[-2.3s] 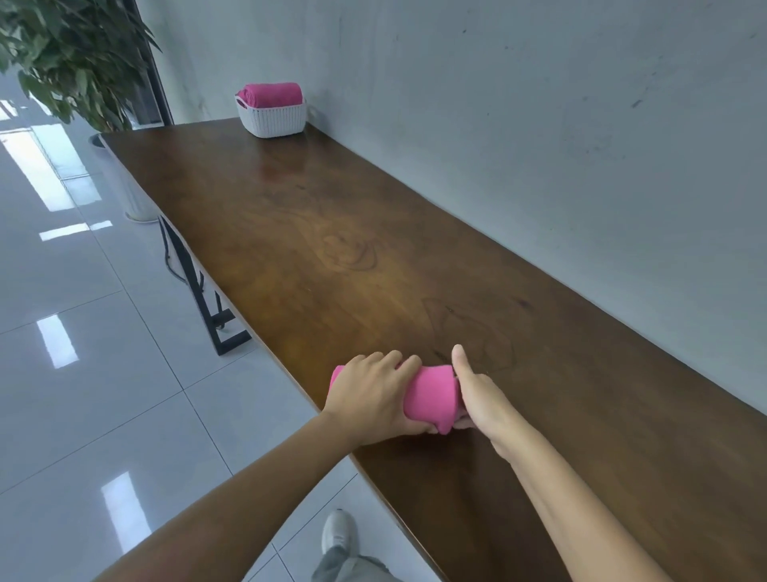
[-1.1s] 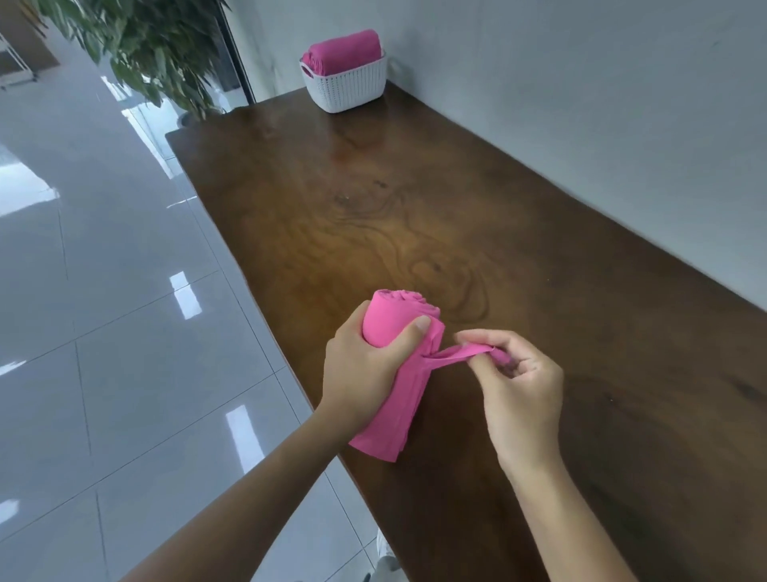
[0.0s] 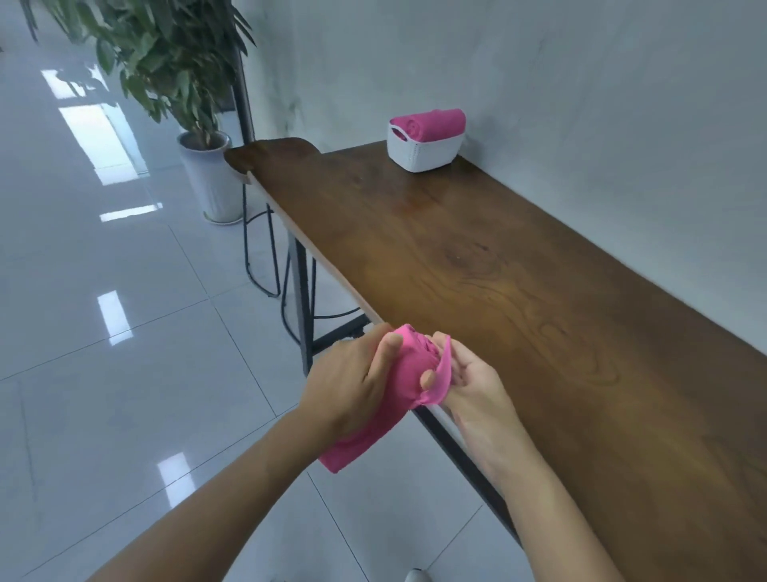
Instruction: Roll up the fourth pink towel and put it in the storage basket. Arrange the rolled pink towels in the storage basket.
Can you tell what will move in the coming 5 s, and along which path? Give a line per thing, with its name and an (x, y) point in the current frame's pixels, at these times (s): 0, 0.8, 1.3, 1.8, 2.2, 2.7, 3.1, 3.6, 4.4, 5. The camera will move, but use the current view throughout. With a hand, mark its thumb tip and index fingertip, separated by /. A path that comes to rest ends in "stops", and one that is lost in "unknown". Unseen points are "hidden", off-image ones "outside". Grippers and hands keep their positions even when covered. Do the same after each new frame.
rolled pink towel: (383, 398) (298, 260) (342, 172) (369, 117) (385, 59) (411, 75) (411, 78) (406, 80) (375, 126) (367, 125)
rolled pink towel: (436, 125) (436, 125) (436, 125) (436, 125) (436, 125) (436, 125) (436, 125) (434, 133) (401, 183) (393, 182)
rolled pink towel: (410, 120) (410, 120) (410, 120) (410, 120) (410, 120) (410, 120) (410, 120) (410, 120) (347, 164) (341, 134)
white storage basket: (425, 149) (425, 149) (425, 149) (425, 149) (425, 149) (425, 149) (425, 149) (410, 156) (370, 201) (362, 193)
left hand: (394, 330)/(394, 358) (304, 284)/(316, 258) (343, 196)/(355, 178) (372, 145)/(382, 139) (390, 92)/(400, 90) (427, 95)/(422, 95) (426, 76)/(420, 97) (419, 85)/(420, 117) (386, 133)/(391, 163) (394, 126)/(393, 145)
right hand: (409, 371)/(415, 346) (335, 233)/(346, 247) (359, 177)/(363, 174) (382, 137)/(408, 133) (409, 98)/(423, 102) (418, 118)/(421, 113) (439, 112)/(460, 132) (431, 120)/(432, 137) (400, 168)/(415, 189) (401, 172)/(422, 188)

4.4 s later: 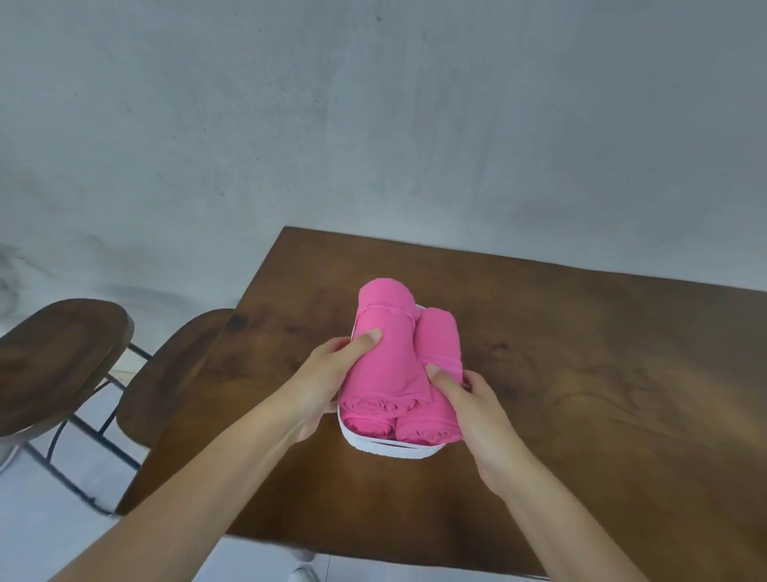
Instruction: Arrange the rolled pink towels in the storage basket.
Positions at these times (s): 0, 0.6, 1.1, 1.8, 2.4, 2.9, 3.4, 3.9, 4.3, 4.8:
rolled pink towel: (385, 348) (398, 364) (318, 337) (289, 374) (280, 371) stops
rolled pink towel: (435, 377) (453, 399) (438, 391) (523, 401) (507, 433) stops
rolled pink towel: (367, 424) (374, 420) (374, 420) (374, 420) (374, 420) (375, 404) (381, 402) (322, 380) (262, 401) (209, 411)
rolled pink towel: hidden hidden hidden (411, 438) (411, 438) (411, 438) (411, 438) (411, 438) (412, 401) (395, 401)
white storage basket: (395, 420) (413, 441) (405, 422) (405, 422) (405, 422) (413, 414) (420, 411) stops
left hand: (383, 333)/(374, 342) (408, 326)/(381, 329) (332, 339)/(294, 306) (322, 360)/(296, 328) (365, 368)/(370, 376) (345, 371)/(365, 367) (345, 362)/(352, 358) (362, 352)/(369, 354) (307, 372)/(318, 364) (270, 397)/(309, 373)
right hand: (432, 364)/(442, 363) (461, 382)/(478, 370) (411, 399)/(476, 349) (511, 404)/(569, 370) (433, 394)/(442, 376) (369, 400)/(388, 412) (377, 397)/(411, 380) (404, 353)/(385, 356) (414, 425)/(432, 414) (395, 395)/(455, 382)

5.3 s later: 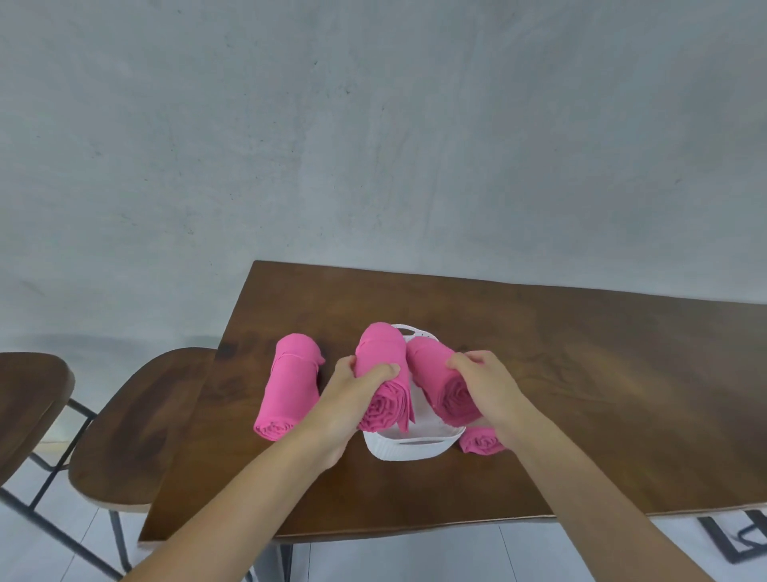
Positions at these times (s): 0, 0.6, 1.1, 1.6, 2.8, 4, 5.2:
rolled pink towel: (290, 386) (290, 386) (290, 386) (290, 386) (290, 386) (296, 389) (396, 361)
rolled pink towel: (481, 432) (481, 432) (481, 432) (481, 432) (481, 432) (482, 403) (450, 379)
rolled pink towel: (383, 377) (420, 389) (424, 391) (418, 391) (415, 385) (426, 410) (426, 410)
rolled pink towel: (442, 380) (447, 396) (445, 398) (445, 399) (439, 397) (432, 395) hidden
left hand: (401, 367)/(374, 360) (408, 362)/(389, 355) (392, 368)/(391, 385) (407, 411)/(409, 360) (388, 421)/(401, 378) (312, 378)/(266, 357) (405, 382)/(394, 317)
right hand: (449, 362)/(460, 367) (460, 368)/(448, 364) (465, 369)/(446, 365) (432, 402)/(441, 365) (443, 417)/(430, 372) (462, 387)/(482, 374) (440, 361)/(462, 355)

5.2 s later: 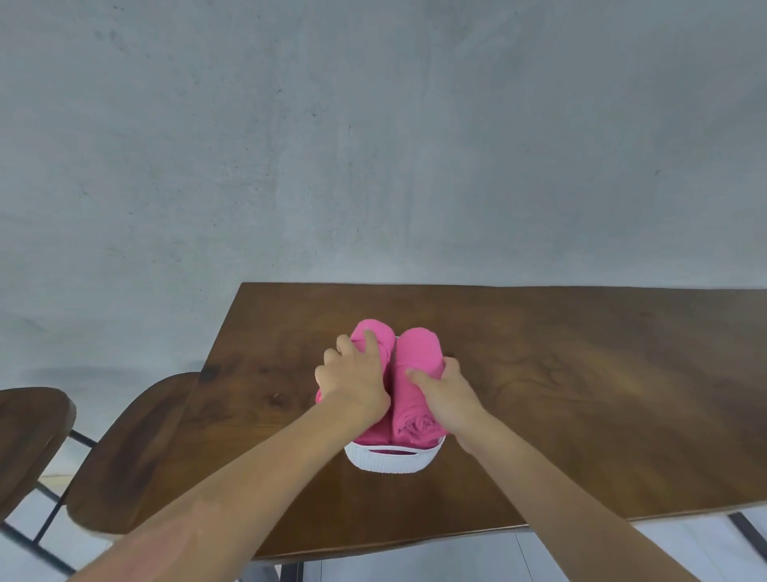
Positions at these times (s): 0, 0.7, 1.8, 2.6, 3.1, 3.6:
rolled pink towel: (363, 372) (376, 381) (378, 363) (254, 272) (249, 260) (241, 253)
rolled pink towel: (418, 386) (422, 386) (406, 375) (295, 291) (290, 275) (288, 269)
white storage basket: (393, 430) (393, 430) (387, 417) (279, 324) (275, 307) (272, 301)
left hand: (377, 393)/(364, 328) (395, 356)/(362, 321) (391, 357)/(338, 324) (281, 276)/(264, 269) (275, 260)/(255, 259) (273, 275)/(240, 261)
right hand: (410, 369)/(437, 362) (401, 359)/(431, 327) (391, 355)/(406, 344) (281, 275)/(313, 273) (271, 254)/(305, 260) (292, 275)/(312, 290)

